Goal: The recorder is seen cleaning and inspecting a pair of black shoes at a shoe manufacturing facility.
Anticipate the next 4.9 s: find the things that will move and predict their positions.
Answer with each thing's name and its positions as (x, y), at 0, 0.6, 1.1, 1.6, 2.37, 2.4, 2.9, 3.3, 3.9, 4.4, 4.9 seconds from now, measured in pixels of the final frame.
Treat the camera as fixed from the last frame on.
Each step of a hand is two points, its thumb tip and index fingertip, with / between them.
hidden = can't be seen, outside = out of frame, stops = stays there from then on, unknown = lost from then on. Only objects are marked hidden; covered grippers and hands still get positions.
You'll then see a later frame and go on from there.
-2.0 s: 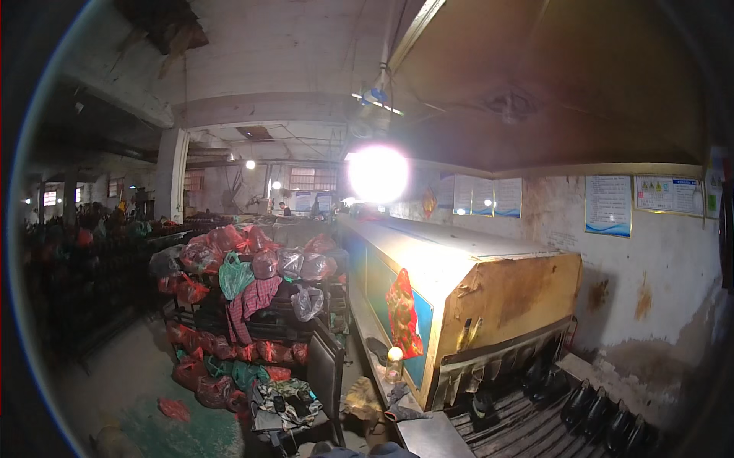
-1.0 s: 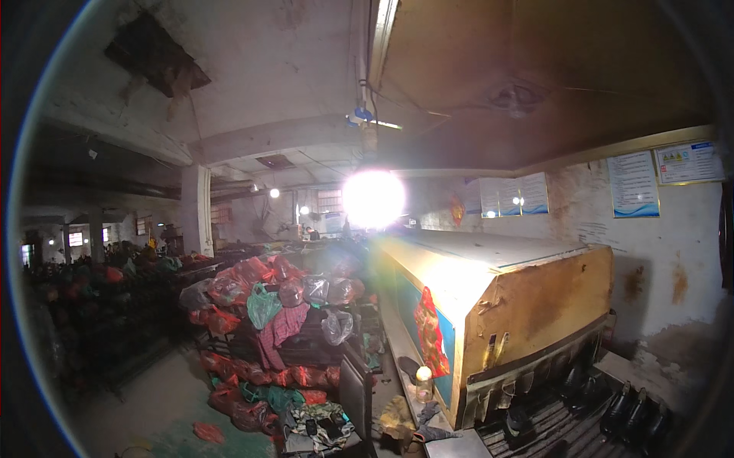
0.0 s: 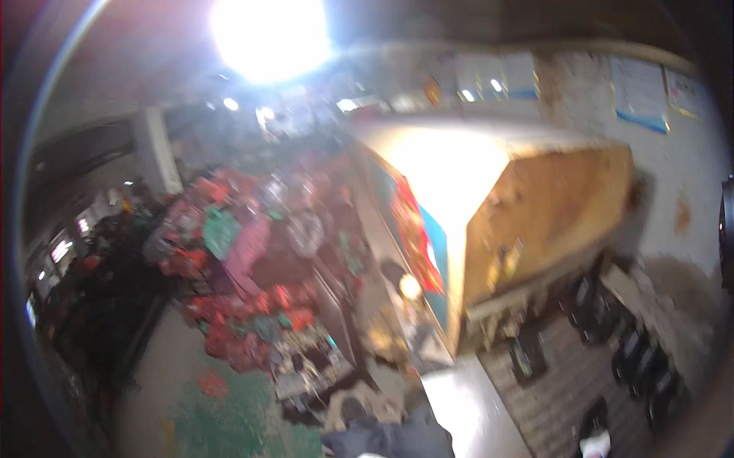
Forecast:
black leather shoe on green last: (526, 357) hidden hidden hidden hidden hidden (503, 403) outside outside stops
black rubber shoe sole: (594, 420) hidden hidden hidden hidden hidden hidden outside outside outside outside
left hand: outside outside/(386, 455) outside outside/(380, 457) (368, 446)/(379, 435) (366, 448)/(378, 434) outside/(373, 445) (336, 440)/(370, 429) outside/(372, 442) (343, 457)/(374, 440) outside/(375, 442)
right hand: (578, 417)/(592, 403) (517, 346)/(520, 331) (503, 366)/(507, 363) (504, 372)/(525, 359) (515, 369)/(519, 369) (518, 372)/(518, 373) (497, 443)/(478, 455) outside outside stops

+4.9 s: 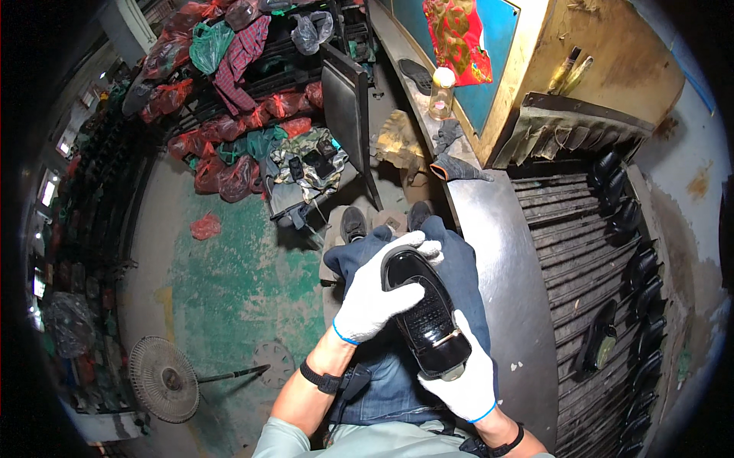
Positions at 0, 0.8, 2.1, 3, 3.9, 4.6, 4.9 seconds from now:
black leather shoe on green last: (427, 317) (389, 320) (442, 308) (437, 315) (422, 346) (417, 335) (436, 300)
black rubber shoe sole: (403, 304) (417, 296) (462, 308) (461, 315) (443, 340) (444, 335) (439, 333)
left hand: (426, 297)/(418, 236) (348, 257)/(350, 249) (429, 288)/(433, 274) (427, 302)/(427, 289) (421, 357)/(417, 343) (429, 375)/(399, 336) (443, 366)/(410, 319)
right hand: (421, 379)/(457, 318) (455, 347)/(442, 314) (491, 299)/(463, 276) (466, 318)/(453, 290) (455, 359)/(450, 340) (464, 288)/(437, 273) (429, 374)/(463, 300)

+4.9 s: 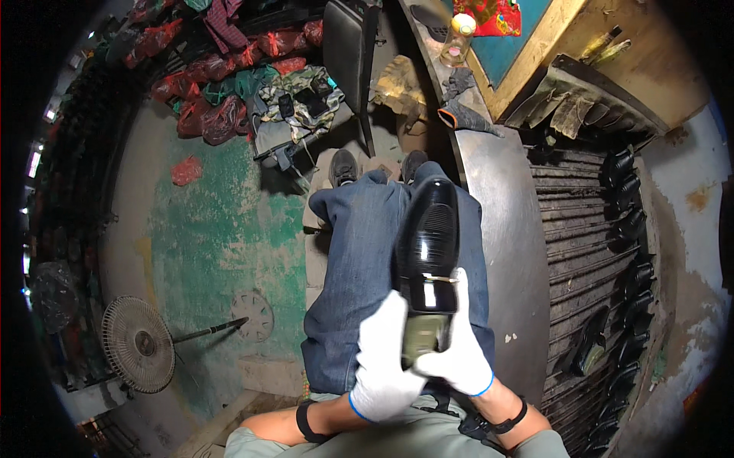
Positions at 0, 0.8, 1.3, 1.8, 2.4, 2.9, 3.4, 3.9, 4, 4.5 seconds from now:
black leather shoe on green last: (428, 275) (436, 301) (438, 301) (446, 314) (445, 316) (437, 307) (435, 246) (423, 278) (426, 276) (515, 237)
black rubber shoe sole: (427, 311) (412, 304) (413, 304) (427, 312) (431, 323) (421, 332) (412, 254) hidden hidden hidden
left hand: (428, 351)/(396, 296) (406, 260)/(402, 247) (395, 252)/(400, 243) (424, 235)/(441, 223) (434, 265)/(437, 266) (420, 269)/(426, 237) (405, 294)/(419, 280) (431, 253)/(408, 191) (434, 255)/(415, 197) (430, 232)/(407, 182)
right hand: (411, 362)/(458, 276) (446, 344)/(429, 301) (454, 337)/(434, 299) (478, 331)/(427, 320) (466, 309)/(422, 316) (445, 310)/(426, 302) (426, 309)/(460, 250) (414, 318)/(457, 272) (414, 319)/(452, 273) (500, 291)/(516, 259)

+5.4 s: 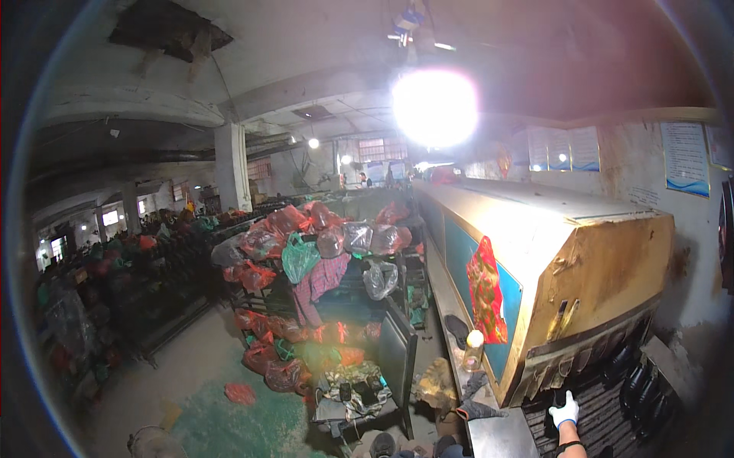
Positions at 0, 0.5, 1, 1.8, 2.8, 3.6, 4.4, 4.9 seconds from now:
black leather shoe on green last: (548, 407) (548, 407) (563, 413) outside outside outside outside outside
black rubber shoe sole: (559, 398) (508, 441) outside outside outside outside outside outside
right hand: (550, 412)/(572, 390) outside (545, 428)/(572, 418) outside outside outside outside outside

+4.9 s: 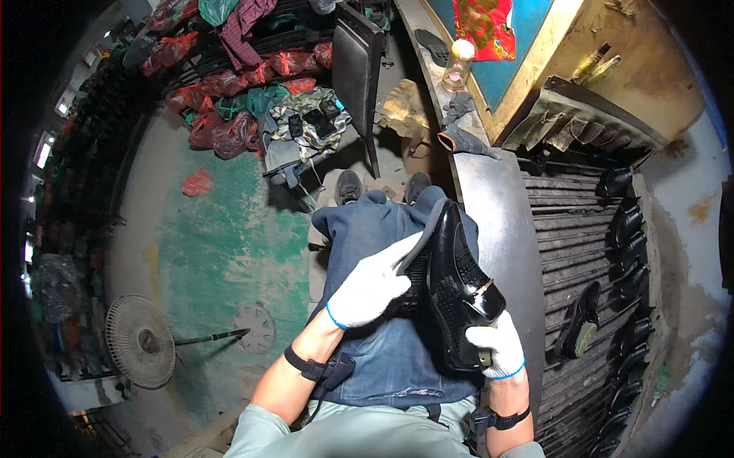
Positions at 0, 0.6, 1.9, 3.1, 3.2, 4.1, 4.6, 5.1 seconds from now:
black leather shoe on green last: (463, 292) (468, 284) (361, 315) (439, 281) (438, 280) (448, 280) (453, 287) (438, 316)
black rubber shoe sole: (413, 269) (437, 271) (378, 292) (508, 284) (502, 283) (479, 282) (482, 289) (471, 318)
left hand: (421, 287)/(419, 238) (445, 323)/(436, 245) (320, 309)/(349, 258) (375, 274)/(406, 263) (373, 269)/(411, 260) (431, 258)/(436, 246) (436, 266)/(445, 257) (441, 330)/(440, 310)
right hand: (463, 332)/(461, 287) (476, 323)/(467, 282) (387, 378)/(383, 317) (480, 305)/(487, 246) (469, 297)/(481, 249) (497, 275)/(469, 254) (490, 283)/(478, 260) (456, 331)/(469, 302)

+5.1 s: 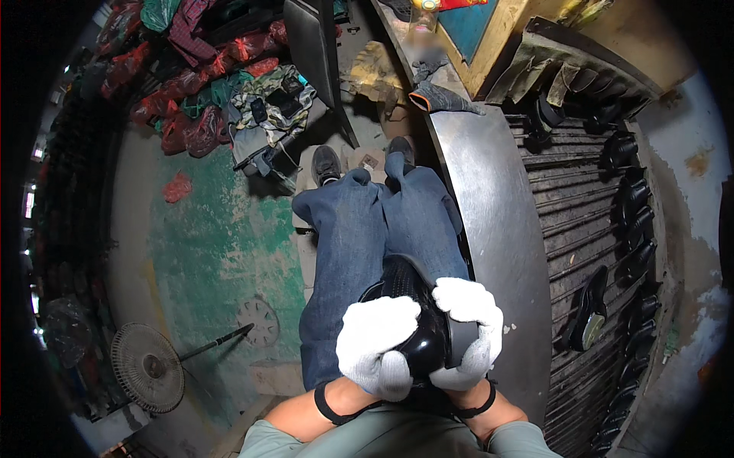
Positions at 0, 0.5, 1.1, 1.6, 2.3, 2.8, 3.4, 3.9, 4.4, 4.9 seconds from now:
black leather shoe on green last: (415, 326) (398, 331) (394, 337) (394, 328) (393, 319) (398, 307) (444, 298) (433, 328) (426, 277) (412, 249)
black rubber shoe sole: (454, 326) (428, 331) (425, 333) (427, 323) (423, 322) (431, 306) (406, 302) (402, 332) (425, 339) (419, 300)
left hand: (419, 342)/(416, 320) (402, 368)/(399, 341) (408, 353)/(418, 344) (407, 343)/(414, 328) (406, 355)/(393, 318) (416, 355)/(383, 306) (354, 287)/(356, 227) (393, 252)/(410, 219) (390, 241)/(429, 234) (371, 229)/(404, 218)
right hand: (438, 340)/(452, 306) (427, 367)/(415, 305) (438, 360)/(432, 331) (450, 353)/(438, 325) (459, 318)/(432, 303) (437, 287)/(436, 239) (459, 331)/(432, 288) (453, 328)/(412, 317) (456, 285)/(450, 230) (392, 308)/(437, 222)

